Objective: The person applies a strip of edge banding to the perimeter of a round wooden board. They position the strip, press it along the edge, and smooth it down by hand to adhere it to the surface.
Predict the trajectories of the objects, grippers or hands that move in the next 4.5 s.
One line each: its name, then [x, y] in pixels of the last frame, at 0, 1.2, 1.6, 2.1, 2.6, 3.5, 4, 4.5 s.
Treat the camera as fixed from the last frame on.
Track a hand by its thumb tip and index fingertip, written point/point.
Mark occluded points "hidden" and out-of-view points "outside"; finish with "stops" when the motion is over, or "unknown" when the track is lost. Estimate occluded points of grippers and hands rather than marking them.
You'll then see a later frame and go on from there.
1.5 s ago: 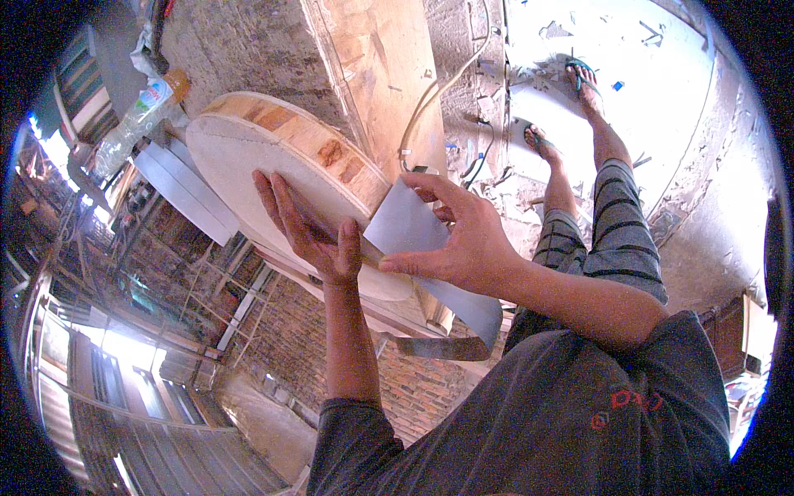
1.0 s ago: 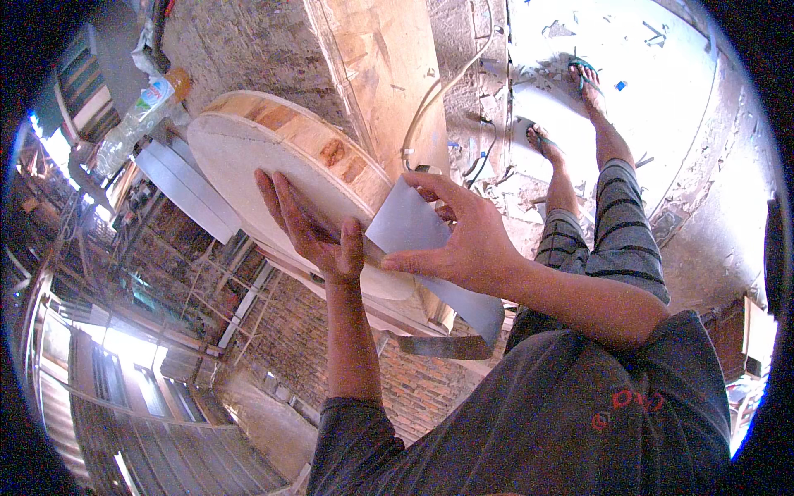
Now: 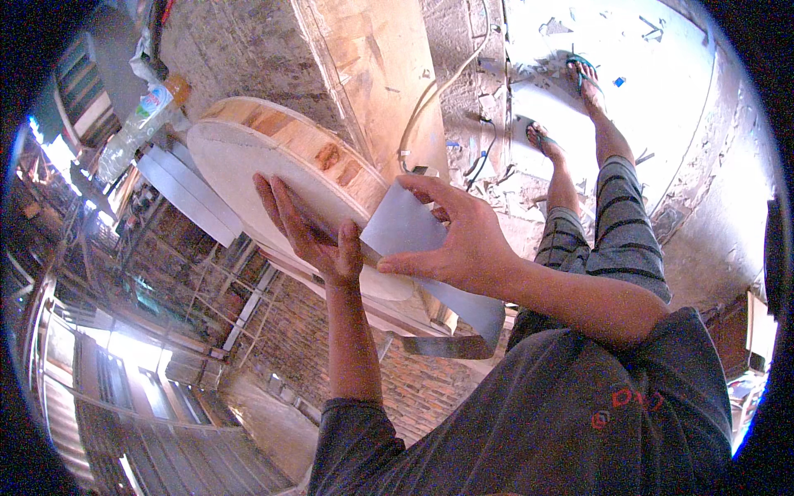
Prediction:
right hand: [389, 271]/[407, 181] [386, 271]/[407, 180] [384, 272]/[407, 178] [389, 272]/[404, 183] [391, 271]/[385, 215] [392, 268]/[397, 195] stops

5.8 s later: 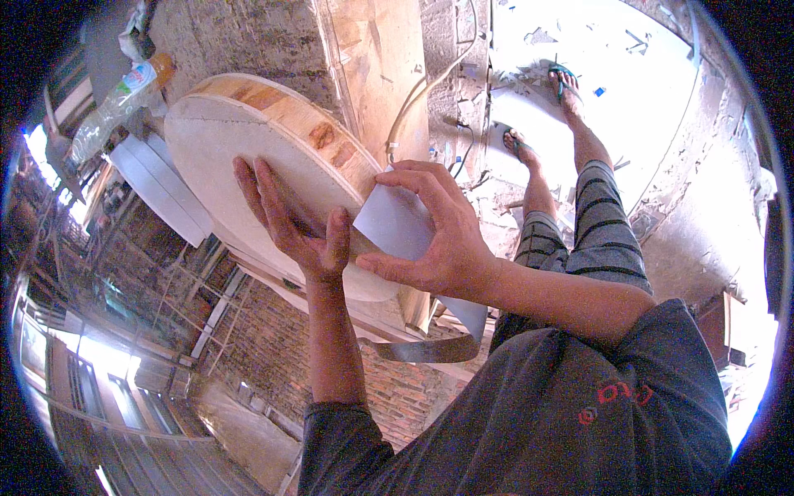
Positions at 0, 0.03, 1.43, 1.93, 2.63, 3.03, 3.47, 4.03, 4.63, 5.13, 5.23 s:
right hand: [370, 263]/[386, 175] [370, 263]/[386, 175] [393, 246]/[419, 177] [371, 264]/[398, 182] [370, 267]/[401, 191] [371, 263]/[403, 190] [372, 262]/[404, 189] [370, 258]/[402, 189] stops

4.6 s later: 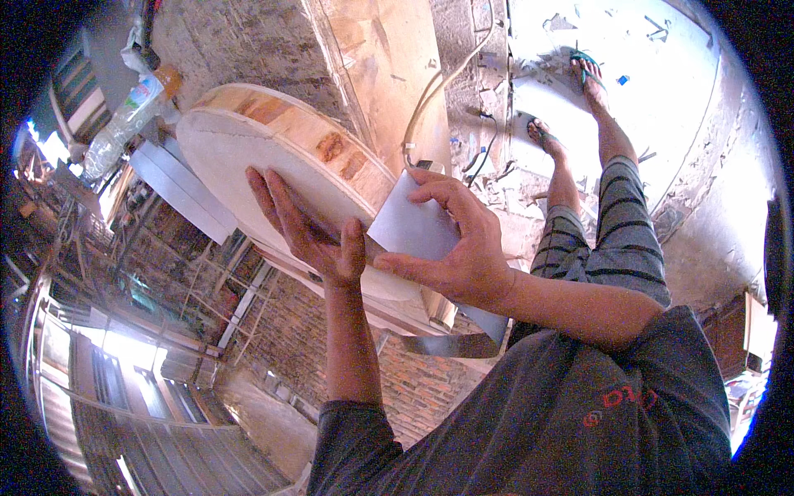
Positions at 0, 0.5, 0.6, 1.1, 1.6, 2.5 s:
right hand: [385, 267]/[417, 195] [383, 268]/[418, 195] [382, 267]/[418, 194] [382, 266]/[416, 195] [382, 265]/[416, 195] [401, 241]/[404, 196]

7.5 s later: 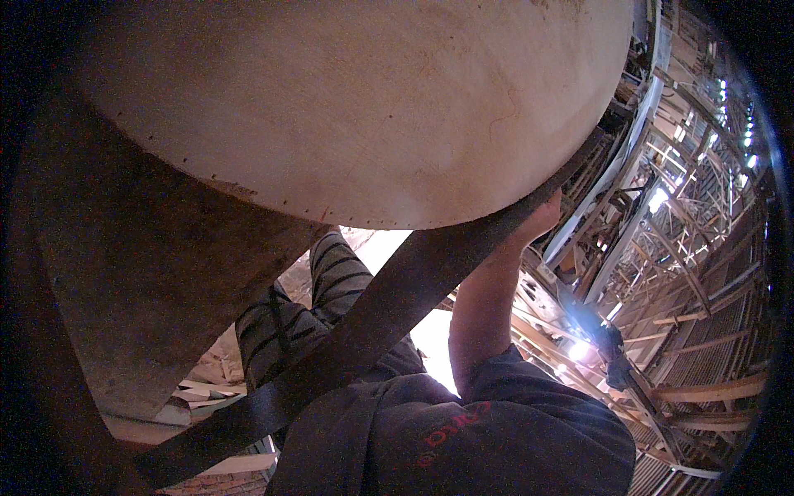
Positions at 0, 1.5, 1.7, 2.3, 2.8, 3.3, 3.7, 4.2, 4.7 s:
long grey edge banding strip: [372, 325] [357, 329] [357, 337] [335, 344] [281, 342] [238, 393] [221, 397] [205, 333] [213, 338]
right hand: [552, 174]/[541, 152] [545, 176]/[531, 145] [575, 192]/[555, 143] [618, 168]/[587, 99] [551, 157]/[525, 103] [523, 98]/[497, 73] [549, 83]/[527, 64] [549, 71]/[536, 45] [561, 81]/[525, 43]

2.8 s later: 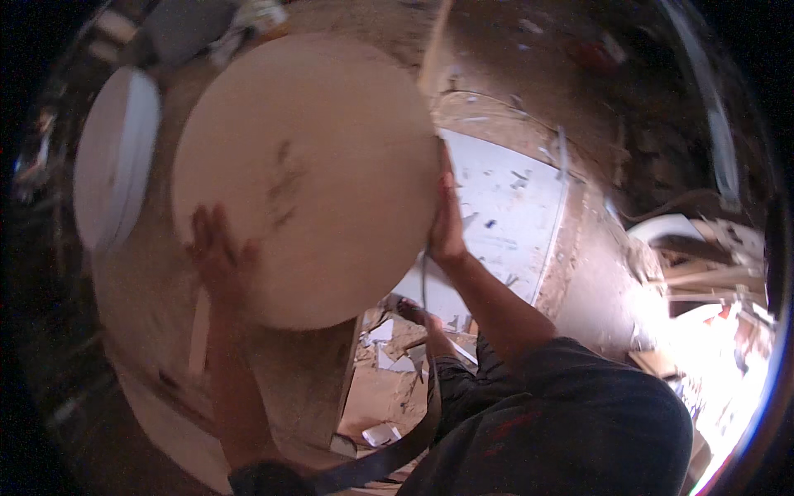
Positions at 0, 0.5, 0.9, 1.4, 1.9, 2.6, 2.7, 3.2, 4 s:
long grey edge banding strip: [433, 403] [392, 453] [370, 451] [360, 411] [372, 416] [377, 412] stops
short flat wooden slat: [200, 332] [200, 332] [200, 332] [200, 332] [200, 332] [203, 320] [207, 325] [227, 307] [218, 270]
left hand: [257, 238]/[217, 204] [256, 398]/[227, 401] [335, 482]/[341, 479] [326, 492]/[336, 479] [328, 483]/[333, 478] [221, 360]/[190, 348] [219, 356]/[189, 340] [240, 352]/[219, 340] [229, 305]/[204, 292]
right hand: [452, 173]/[430, 150] [442, 137]/[430, 135] [438, 107]/[429, 107] [413, 113]/[402, 104] [415, 113]/[407, 104] [511, 150]/[508, 144] [505, 150]/[501, 144] [496, 137]/[492, 132] [499, 158]/[497, 152]

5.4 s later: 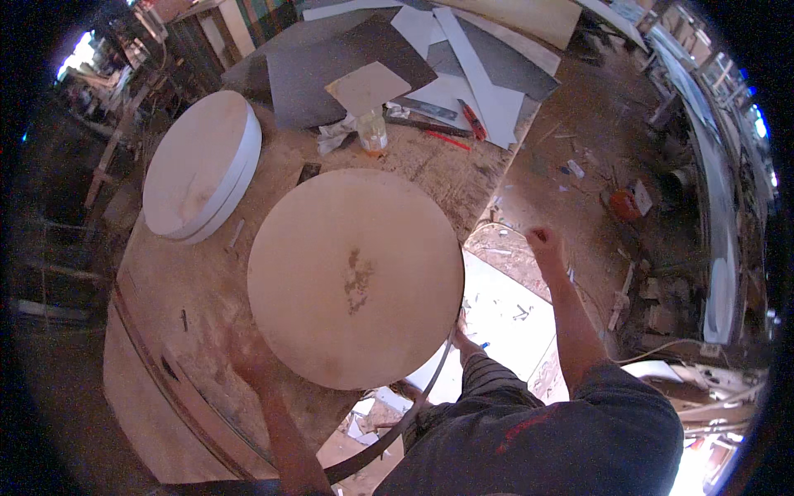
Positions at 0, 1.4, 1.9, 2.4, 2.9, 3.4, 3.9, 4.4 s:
crumpled whitish rag: [335, 134] [381, 36] [574, 196] [571, 375] [501, 279] [447, 244] [449, 324] [509, 341]
left hand: [254, 339]/[232, 329] [348, 268]/[312, 255] [351, 259]/[316, 250] [359, 258]/[313, 239] [344, 266]/[305, 244] [343, 269]/[305, 246] [342, 263]/[319, 240] [345, 263]/[306, 237]
right hand: [519, 235]/[520, 232] outside [591, 144]/[588, 142] [576, 357]/[568, 359] [492, 263]/[492, 258] [448, 237]/[442, 243] [460, 302]/[448, 302] [519, 326]/[506, 324]

